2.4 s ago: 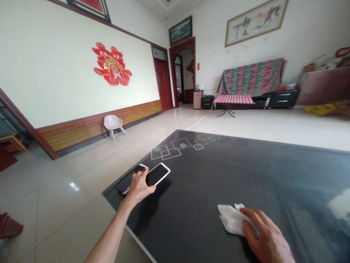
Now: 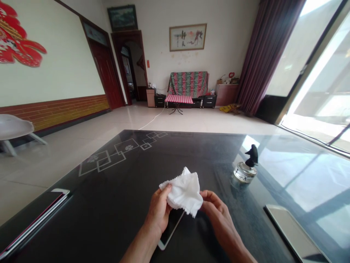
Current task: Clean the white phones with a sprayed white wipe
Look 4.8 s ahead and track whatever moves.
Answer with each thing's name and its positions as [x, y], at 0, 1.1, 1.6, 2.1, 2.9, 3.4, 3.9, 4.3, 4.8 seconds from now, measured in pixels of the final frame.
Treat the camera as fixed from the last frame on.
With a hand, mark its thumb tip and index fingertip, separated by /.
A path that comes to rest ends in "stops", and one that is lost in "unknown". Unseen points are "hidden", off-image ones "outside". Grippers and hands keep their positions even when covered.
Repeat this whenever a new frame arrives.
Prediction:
white wipe: [184, 192] [186, 208] [186, 207] [194, 213] [191, 208] [186, 200] [186, 202] [184, 193] [188, 192]
clear spray bottle with black trigger: [247, 167] [247, 167] [247, 167] [247, 167] [247, 167] [247, 167] [244, 167] [246, 192] [233, 254]
left hand: [173, 184]/[174, 185] [168, 182]/[176, 185] [180, 189]/[184, 191] [180, 190]/[188, 194] [183, 194]/[184, 192] [174, 189]/[173, 187] [175, 189]/[176, 188] [174, 186]/[176, 181] [180, 184]/[182, 179]
right hand: [202, 199]/[200, 196] [201, 195]/[196, 201] [203, 195]/[194, 193] [206, 191]/[202, 193] [210, 190]/[208, 187] [258, 153]/[263, 152] [241, 153]/[243, 149] [247, 171]/[241, 166] [224, 225]/[210, 215]

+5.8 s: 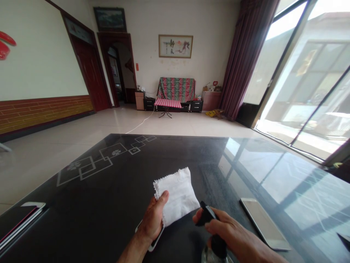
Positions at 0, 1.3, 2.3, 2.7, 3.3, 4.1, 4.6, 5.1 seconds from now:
white wipe: [177, 196] [177, 197] [173, 194] [174, 194] [170, 200] [174, 208] [173, 201] [184, 206]
clear spray bottle with black trigger: [215, 244] [222, 226] [232, 172] stops
left hand: [166, 190]/[168, 186] [167, 191]/[169, 186] [160, 187]/[165, 183] [161, 186]/[166, 183] [166, 189]/[172, 187] [167, 192]/[169, 187] [163, 189]/[161, 182] [176, 206]/[177, 195]
right hand: [208, 224]/[199, 220] [216, 192]/[207, 190] [231, 160]/[226, 155] unknown

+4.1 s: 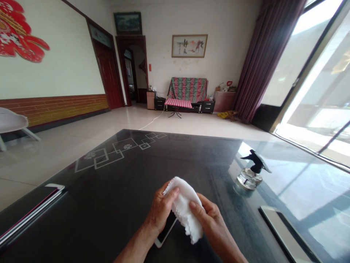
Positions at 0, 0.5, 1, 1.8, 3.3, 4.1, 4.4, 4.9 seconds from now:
white smartphone: [166, 226] [166, 226] [166, 226] [166, 226] [177, 206] [177, 208] [176, 210] [177, 203]
white wipe: [185, 206] [184, 198] [196, 205] [192, 197] [199, 196] [193, 194] [191, 188] [188, 214]
left hand: [178, 188]/[180, 184] [174, 184]/[171, 178] [187, 204]/[188, 192] [199, 220]/[208, 204] [176, 236]/[165, 214] [177, 236]/[166, 210] [178, 235]/[167, 210] [174, 230]/[165, 219]
right hand: [190, 202]/[183, 196] [202, 197]/[196, 195] unknown

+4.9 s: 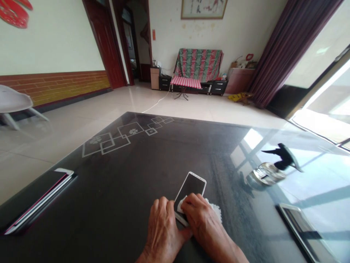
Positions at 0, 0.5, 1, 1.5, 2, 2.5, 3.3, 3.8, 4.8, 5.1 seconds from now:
white smartphone: [189, 197] [187, 200] [189, 197] [187, 201] [189, 195] [188, 202] [189, 202] [189, 200] [186, 203] [185, 203]
white wipe: [201, 209] [204, 185] [202, 207] [208, 185] [200, 206] [209, 182] [208, 204] [201, 205] [205, 196] [209, 187]
left hand: [185, 221]/[176, 211] [187, 229]/[176, 211] [190, 224]/[177, 212] [187, 227]/[176, 210] [187, 222]/[176, 212] [185, 223]/[175, 208] stops
right hand: [185, 206]/[184, 217] [191, 178]/[187, 184] [188, 204]/[187, 214] [192, 179]/[190, 186] [183, 201]/[182, 209] [192, 173]/[191, 180] [193, 194]/[189, 202] [184, 199]/[182, 208] [190, 186]/[188, 194] [192, 178]/[190, 184]

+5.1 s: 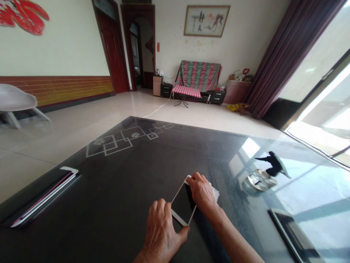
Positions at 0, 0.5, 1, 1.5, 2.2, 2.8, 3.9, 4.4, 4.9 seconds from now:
white wipe: [206, 190] [198, 197] [207, 185] [212, 203] [215, 186] [215, 181] [212, 186] [204, 208] [216, 197]
left hand: [180, 223]/[173, 211] [180, 222]/[173, 210] [180, 222]/[173, 208] [173, 217]/[170, 199] [169, 215]/[172, 193] [171, 217]/[172, 193] [170, 215]/[172, 192] [173, 212]/[172, 198] [176, 216]/[172, 199]
right hand: [191, 181]/[188, 187] [185, 190]/[182, 196] [192, 177]/[190, 184] [199, 196]/[194, 201] [203, 181]/[198, 183] [200, 180]/[200, 186] [200, 183]/[196, 187] [184, 202]/[184, 206] [197, 186]/[196, 190]

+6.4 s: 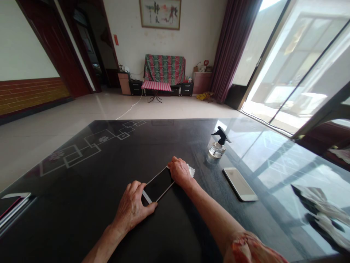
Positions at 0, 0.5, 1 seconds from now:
right hand: [168, 167]/[171, 169] [168, 169]/[168, 176] [169, 170]/[169, 177]

